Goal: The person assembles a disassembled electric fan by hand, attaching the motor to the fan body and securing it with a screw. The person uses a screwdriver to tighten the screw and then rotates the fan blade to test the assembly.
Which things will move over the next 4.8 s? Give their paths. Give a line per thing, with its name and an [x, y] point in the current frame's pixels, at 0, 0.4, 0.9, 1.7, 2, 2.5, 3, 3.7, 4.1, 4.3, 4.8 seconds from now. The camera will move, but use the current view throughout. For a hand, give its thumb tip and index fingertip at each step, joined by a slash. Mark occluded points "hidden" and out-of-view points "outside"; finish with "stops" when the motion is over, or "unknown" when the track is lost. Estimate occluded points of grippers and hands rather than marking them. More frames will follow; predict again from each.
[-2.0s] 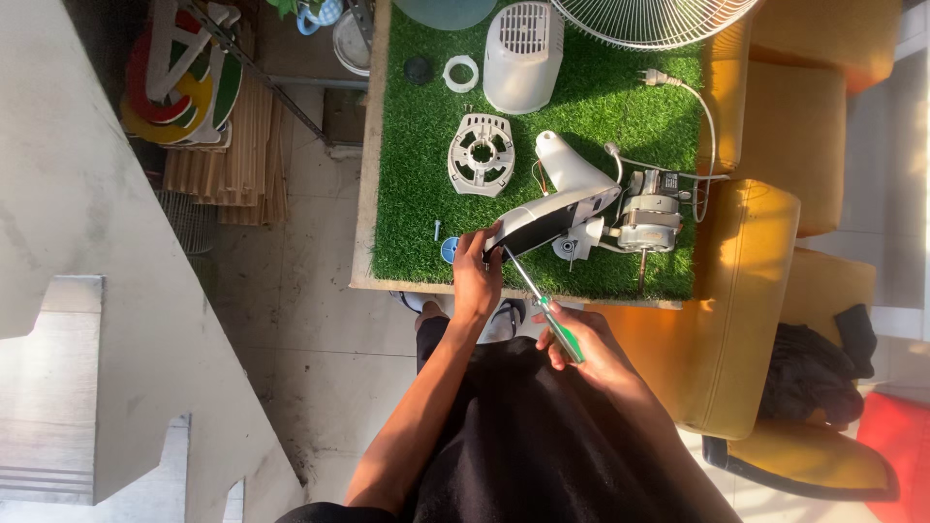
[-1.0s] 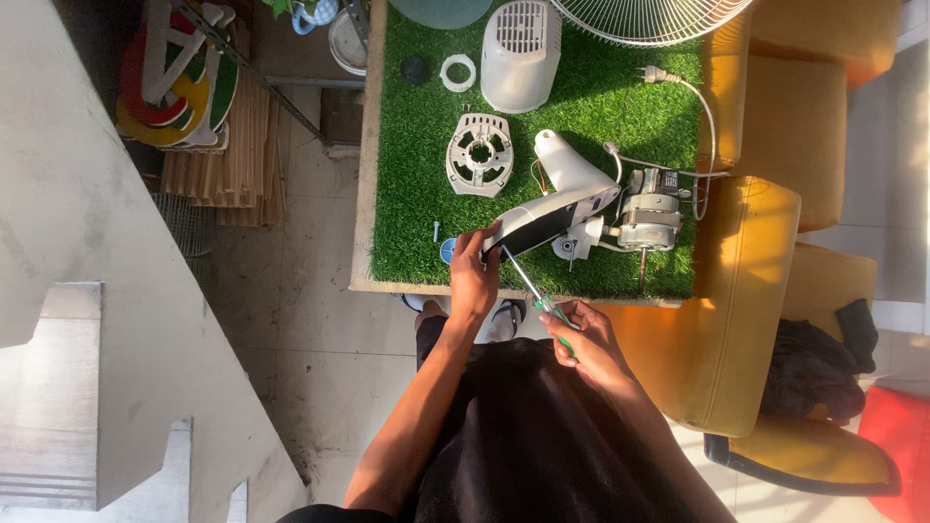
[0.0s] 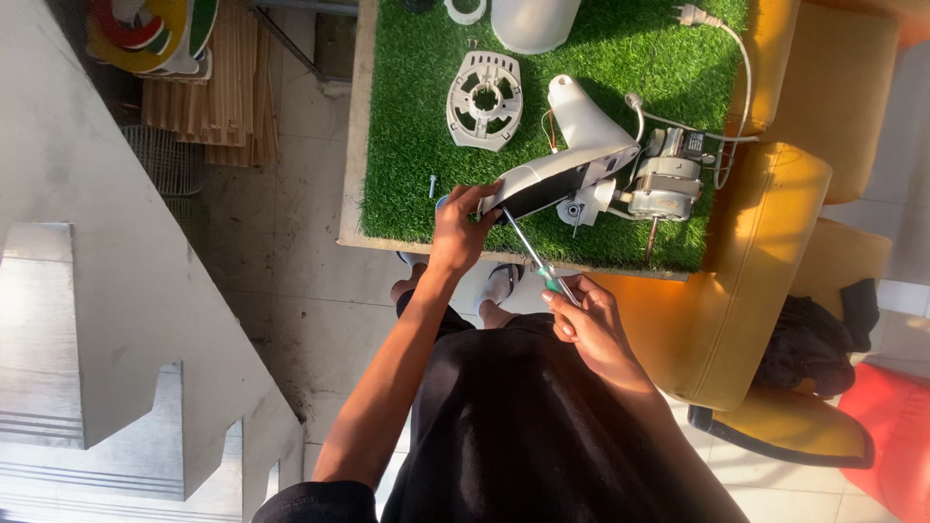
green-handled screwdriver: [543, 269] [549, 266] [552, 270] [541, 267] [542, 270] [519, 266] [507, 262] [501, 265] [498, 269] [504, 271] [522, 272]
left hand: [499, 215]/[500, 181] [497, 215]/[500, 181] [501, 215]/[501, 182] [497, 214]/[496, 183] [494, 214]/[496, 183] [484, 212]/[491, 178] [479, 207]/[489, 166] [474, 204]/[484, 164] [473, 210]/[484, 168] [479, 213]/[489, 167] [483, 220]/[491, 177]
right hand: [550, 298]/[555, 295] [557, 292]/[559, 292] [559, 293]/[562, 291] [554, 284]/[541, 294] [540, 297]/[542, 293] [512, 294]/[513, 291] [518, 280]/[499, 287] [507, 276]/[483, 282] [510, 278]/[479, 290] [501, 284]/[492, 292] [515, 294]/[511, 298]

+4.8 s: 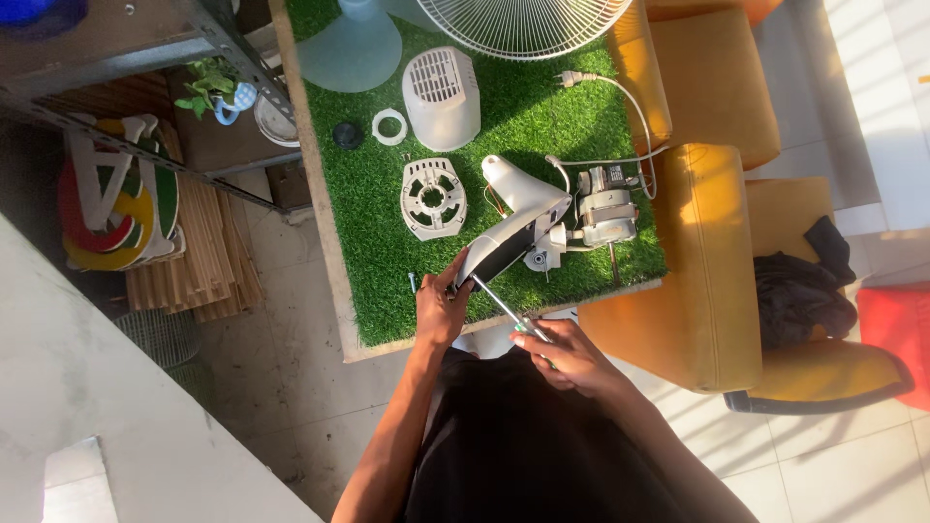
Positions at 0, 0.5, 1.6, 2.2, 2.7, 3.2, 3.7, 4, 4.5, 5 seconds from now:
green-handled screwdriver: [519, 321] [588, 310] [610, 187] [681, 210] [537, 159] [511, 137] stops
white fan base with neck: [514, 228] [513, 235] [522, 275] [516, 289] [528, 298] [509, 297] [463, 269] [460, 264] [468, 270] [469, 286]
metal fan motor with white bracket: [606, 214] [606, 214] [606, 214] [606, 214] [606, 214] [614, 207] [609, 207] [615, 206] [621, 205] [660, 187]
left hand: [470, 286]/[463, 248] [469, 265]/[460, 246] [517, 336]/[481, 279] [482, 301]/[477, 304] [500, 304]/[510, 308] [464, 293]/[508, 305] [416, 288]/[479, 276] [431, 302]/[429, 277] [485, 289]/[437, 266] [457, 302]/[473, 298]
right hand: [521, 343]/[519, 346] [598, 317]/[585, 328] [641, 208]/[647, 202] [717, 210]/[745, 217] [590, 158]/[588, 131] [605, 217]/[615, 210] [594, 228]/[611, 203] [600, 227]/[614, 204] [617, 217]/[617, 201] [673, 188]/[652, 197]

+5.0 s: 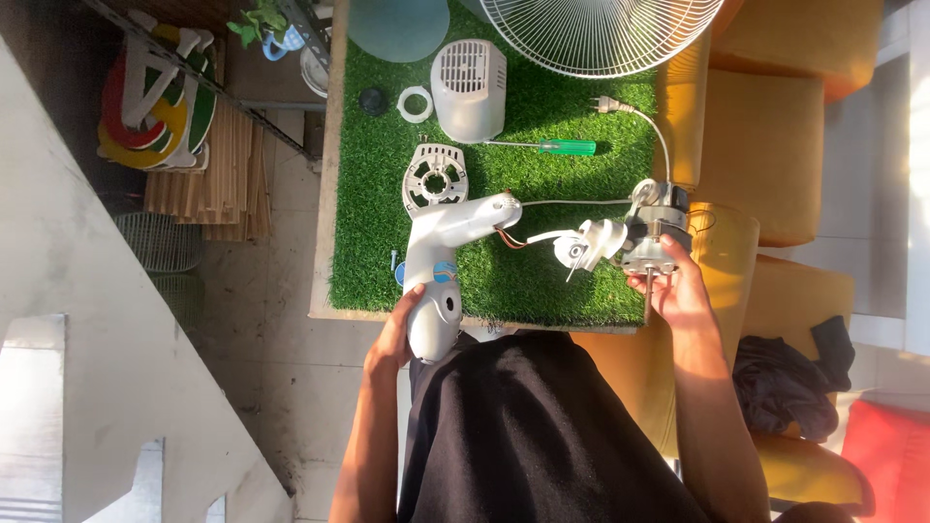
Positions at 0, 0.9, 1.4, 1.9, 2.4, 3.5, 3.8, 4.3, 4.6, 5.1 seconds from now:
white fan base with neck: [437, 276] [469, 286] [477, 288] [467, 283] [461, 281] [457, 280] [451, 274] [455, 277] [467, 282] [502, 283]
metal fan motor with white bracket: [651, 235] [675, 206] [652, 196] [633, 192] [601, 183] [508, 135] [504, 128] [517, 126] [525, 131] [514, 144]
left hand: [418, 287]/[441, 290] [448, 305]/[452, 287] [448, 301]/[425, 263] [468, 221]/[468, 207] [455, 230]/[458, 215] [453, 220]/[459, 207] [445, 222]/[458, 203] [460, 234]/[469, 190] [471, 244]/[477, 199] [490, 255]/[482, 208]
right hand: [669, 241]/[648, 244] [684, 220]/[676, 208] [652, 213]/[660, 198] [631, 212]/[656, 191] [592, 208]/[628, 183] [497, 174]/[567, 120] [492, 169]/[562, 117] [505, 165]/[581, 117] [516, 169]/[595, 119] [505, 187]/[595, 121]

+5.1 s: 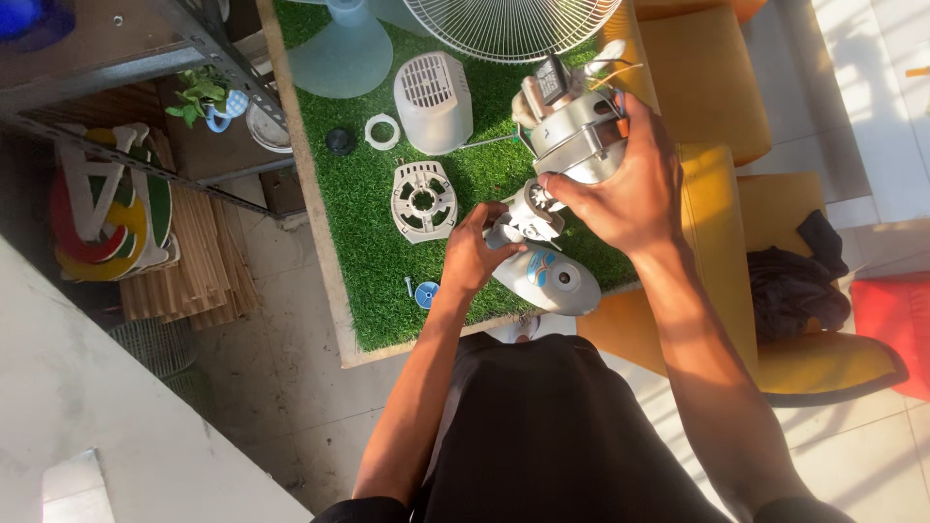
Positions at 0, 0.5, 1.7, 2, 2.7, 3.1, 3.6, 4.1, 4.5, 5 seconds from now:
white fan base with neck: [543, 273] [542, 274] [546, 275] [547, 274] [548, 276] [556, 280] [555, 284] [553, 279] [572, 275] [572, 275]
metal fan motor with white bracket: [573, 137] [543, 144] [545, 147] [545, 146] [563, 146] [563, 148] [607, 156] [612, 172] [553, 234] [541, 244]
left hand: [527, 251]/[503, 209] [525, 254]/[504, 221] [516, 235]/[514, 209] [517, 233]/[517, 213] [527, 245]/[510, 208] [555, 244]/[520, 191] [540, 248]/[527, 209] [502, 251]/[494, 191] [461, 199]/[526, 178] [511, 274]/[493, 213]
right hand: [548, 181]/[619, 95] [522, 189]/[580, 95] [526, 195]/[587, 101] [526, 193]/[588, 100] [541, 194]/[609, 104] [547, 198]/[604, 105] [589, 209]/[642, 109] [630, 228]/[642, 110] [620, 248]/[541, 196] [616, 222]/[563, 163]

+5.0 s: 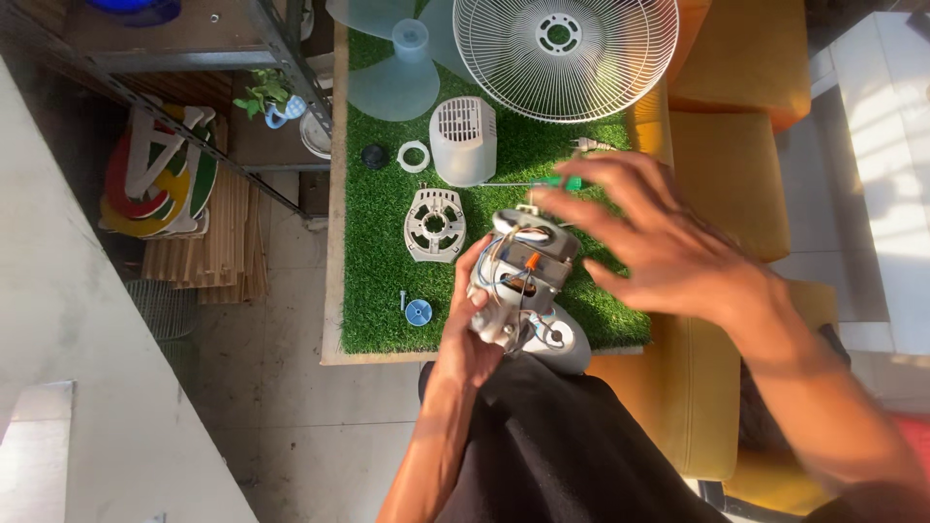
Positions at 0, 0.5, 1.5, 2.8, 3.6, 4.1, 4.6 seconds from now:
metal fan motor with white bracket: [522, 273] [560, 266] [619, 279] [618, 293] [568, 273] [587, 252] [587, 237]
left hand: [486, 292]/[486, 237] [577, 322]/[537, 256] [537, 264]/[519, 238] [543, 280]/[536, 255] [509, 259]/[492, 245] [504, 230]/[515, 232] [491, 269]/[496, 255]
right hand: [590, 265]/[539, 195] [565, 286]/[579, 221] [662, 261]/[608, 257] [676, 262]/[605, 264] [613, 320]/[661, 278] [578, 302]/[601, 214] [593, 289]/[608, 192]

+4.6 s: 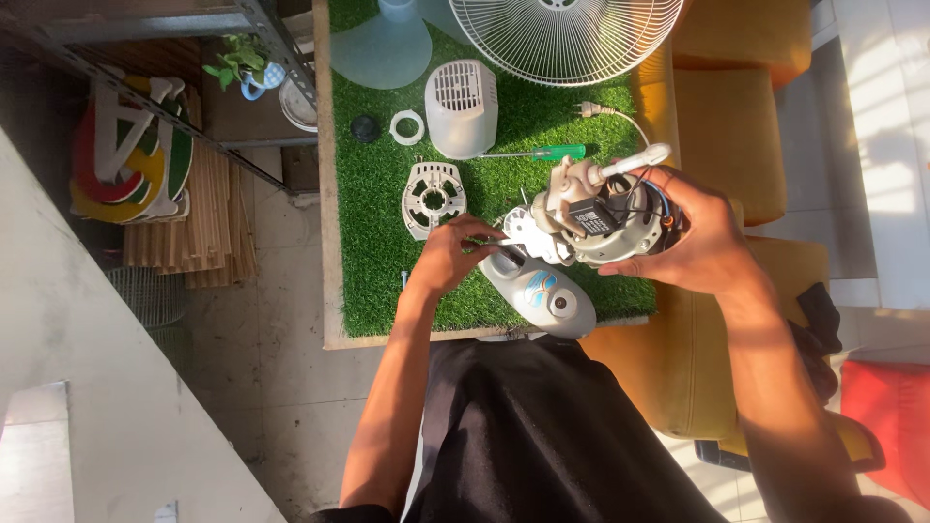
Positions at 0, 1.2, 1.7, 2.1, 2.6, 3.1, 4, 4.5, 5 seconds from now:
white fan base with neck: [541, 292] [545, 298] [548, 302] [501, 282] [529, 287] [551, 280] [558, 286] [558, 280] [539, 275]
metal fan motor with white bracket: [603, 218] [558, 240] [550, 248] [550, 301] [563, 345] [539, 345] [550, 344] [551, 337] [567, 311]
left hand: [496, 252]/[500, 237] [499, 253]/[501, 227] [499, 256]/[505, 237] [509, 269]/[518, 237] [518, 294]/[525, 251] [509, 300]/[522, 264] [508, 299]/[515, 264] [515, 289]/[519, 254] [526, 281]/[525, 250]
right hand: [610, 273]/[624, 170] [585, 291]/[563, 210] [576, 294]/[543, 209] [583, 342]/[548, 278] [600, 375]/[562, 338] [554, 375]/[505, 357] [569, 376]/[529, 354] [564, 367]/[534, 343] [574, 349]/[565, 294]

